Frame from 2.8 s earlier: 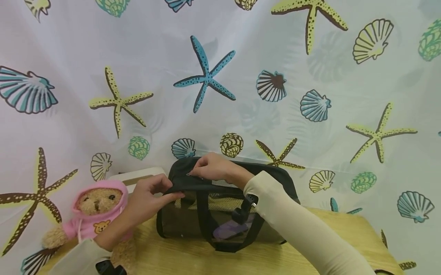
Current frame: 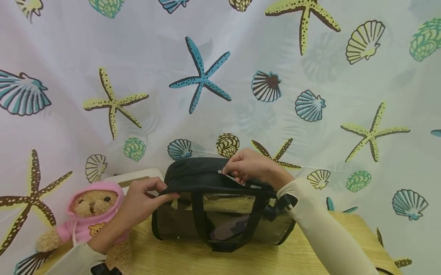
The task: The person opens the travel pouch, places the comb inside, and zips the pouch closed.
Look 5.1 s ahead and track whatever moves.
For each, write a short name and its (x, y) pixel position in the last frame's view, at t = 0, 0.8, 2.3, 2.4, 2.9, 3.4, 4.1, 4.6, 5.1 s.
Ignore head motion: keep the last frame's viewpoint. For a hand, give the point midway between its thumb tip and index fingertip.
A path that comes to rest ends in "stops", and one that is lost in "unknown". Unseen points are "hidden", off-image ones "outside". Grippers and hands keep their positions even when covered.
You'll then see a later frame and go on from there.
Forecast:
right hand: (213, 171) (223, 170) (255, 174) (258, 174) (269, 178) (275, 184) (280, 193) (281, 195) (279, 199)

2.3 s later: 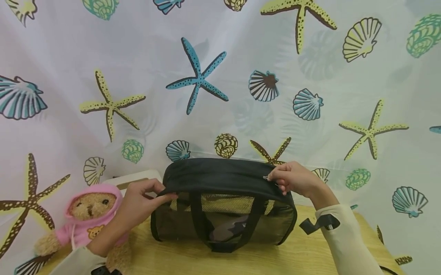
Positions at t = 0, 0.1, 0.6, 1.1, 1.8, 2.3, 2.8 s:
right hand: (253, 174) (256, 174) (268, 178) (274, 184) (279, 193) (279, 195) (278, 198)

